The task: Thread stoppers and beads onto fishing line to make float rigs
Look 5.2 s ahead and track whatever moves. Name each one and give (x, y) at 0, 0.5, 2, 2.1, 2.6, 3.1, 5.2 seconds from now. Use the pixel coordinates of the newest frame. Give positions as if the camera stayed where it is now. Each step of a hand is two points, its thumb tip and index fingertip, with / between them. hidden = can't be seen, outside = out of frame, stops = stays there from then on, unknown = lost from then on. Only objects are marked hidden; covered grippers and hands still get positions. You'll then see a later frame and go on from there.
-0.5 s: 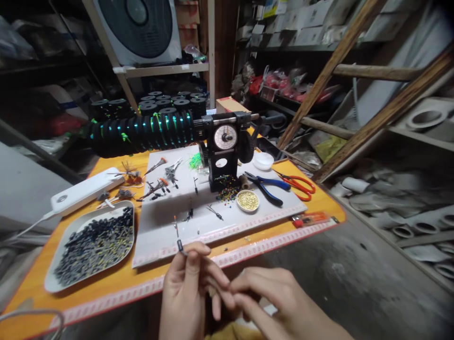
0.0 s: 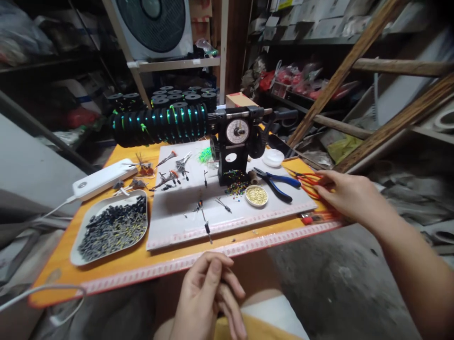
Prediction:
red-handled scissors: (309, 180) (269, 318) (302, 184) (296, 185) stops
left hand: (217, 258)/(231, 266) (212, 263)/(226, 268) (216, 265)/(227, 270) (219, 266)/(230, 269) (213, 249)/(223, 264) (199, 253)/(216, 253) (75, 249)/(82, 249)
right hand: (317, 184)/(315, 176) outside/(250, 304) (290, 184)/(289, 186) (257, 201)/(252, 198) (196, 223)/(201, 235) (204, 214)/(210, 229) unknown

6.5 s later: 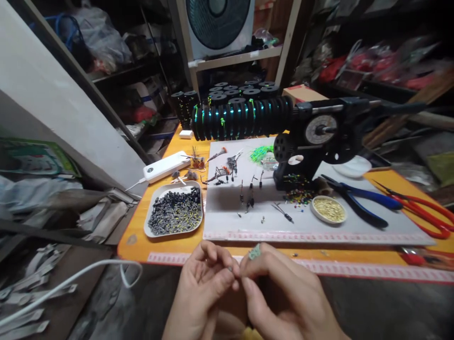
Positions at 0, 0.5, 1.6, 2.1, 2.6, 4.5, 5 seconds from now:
small dark swivel connector: (237, 274) (240, 282) (240, 280) (246, 284) (257, 279) hidden hidden
left hand: (239, 269)/(214, 265) (244, 275)/(217, 268) (245, 278)/(217, 270) (247, 283)/(236, 278) (257, 282)/(228, 288) unknown
right hand: (253, 280)/(243, 287) (255, 284)/(249, 300) (254, 286)/(251, 305) (251, 281)/(241, 290) (266, 277)/(262, 291) (339, 201)/(334, 207) (333, 203)/(322, 203)

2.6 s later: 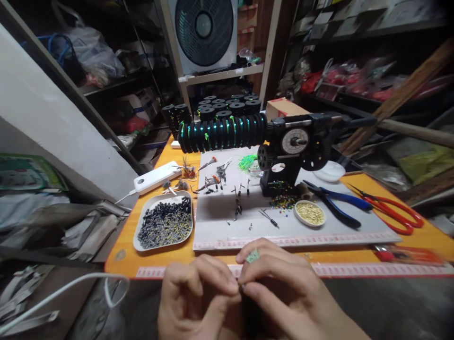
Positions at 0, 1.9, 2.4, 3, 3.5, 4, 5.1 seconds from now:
small dark swivel connector: (239, 286) hidden hidden (266, 274) (263, 279) (261, 281) (259, 280)
tiny gold ring: hidden hidden hidden (288, 270) (272, 281) (271, 280) (265, 283)
right hand: (249, 284)/(245, 298) (317, 205)/(313, 211) (313, 208)/(303, 208) (292, 269)/(293, 274) (269, 281)/(278, 274) (270, 279)/(275, 279) (265, 285)/(269, 287)

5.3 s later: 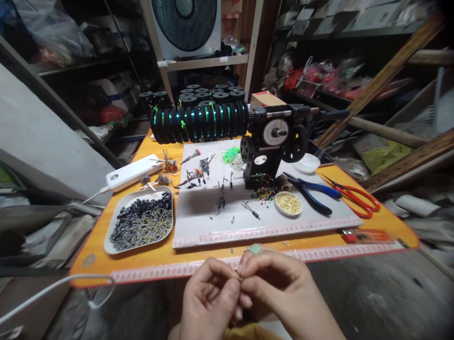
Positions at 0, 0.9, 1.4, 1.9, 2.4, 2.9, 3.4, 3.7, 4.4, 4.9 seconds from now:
fishing line with black stoppers and beads: hidden hidden (219, 211) (228, 212) (222, 210) (219, 207) (226, 206) (230, 210) (224, 212) (215, 209)
left hand: (240, 277)/(234, 286) (233, 283)/(241, 287) (246, 278)/(233, 266) (248, 282)/(232, 270) (243, 281)/(233, 267) (239, 285)/(261, 272) (225, 264)/(221, 256) (234, 262)/(240, 244) (235, 256)/(244, 264) (226, 248)/(235, 255)
right hand: (241, 287)/(246, 284) (282, 328)/outside (248, 271)/(261, 274) (244, 278)/(261, 275) (245, 262)/(266, 265) (245, 256)/(258, 266) (259, 271)/(256, 278) (269, 266)/(275, 275) (270, 255)/(283, 262) (268, 258)/(256, 266)

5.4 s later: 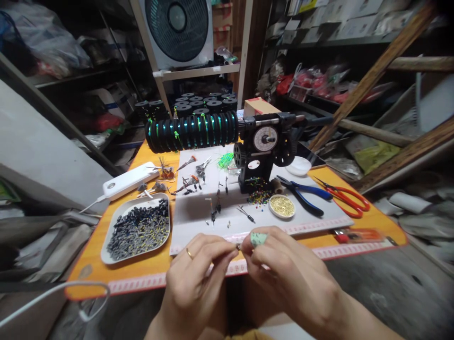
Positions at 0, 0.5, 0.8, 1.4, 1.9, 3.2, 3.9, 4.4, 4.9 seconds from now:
left hand: (227, 251)/(238, 254) (235, 257)/(243, 259) (229, 251)/(231, 258) (223, 247)/(225, 254) (222, 249)/(228, 254) (219, 247)/(226, 255) (222, 247)/(221, 254) (221, 257)/(225, 258) (226, 261)/(235, 262)
right hand: (258, 261)/(247, 268) (266, 277)/(262, 294) (263, 247)/(250, 254) (239, 251)/(230, 258) (238, 246)/(234, 261) (237, 244)/(234, 252) (235, 248)/(223, 246) (244, 249)/(242, 258) (245, 256)/(242, 265)

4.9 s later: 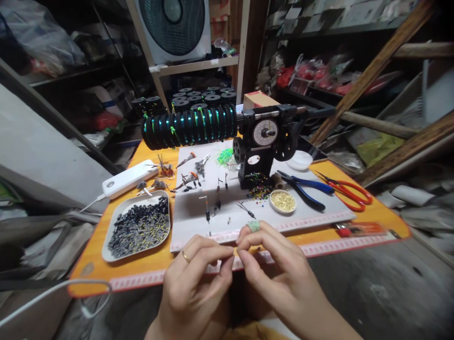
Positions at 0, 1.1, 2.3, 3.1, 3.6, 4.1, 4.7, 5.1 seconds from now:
fishing line with black stoppers and beads: (208, 216) (208, 216) (215, 206) stops
left hand: (226, 258)/(235, 258) (225, 258)/(227, 263) (222, 252)/(234, 251) (222, 239)/(229, 240) (223, 237)/(229, 240) stops
right hand: (245, 252)/(242, 261) (232, 255)/(229, 264) (245, 248)/(245, 256) (245, 234)/(242, 240) (246, 233)/(243, 237) (251, 233)/(246, 235) (260, 231)/(255, 233) (262, 231)/(257, 234)

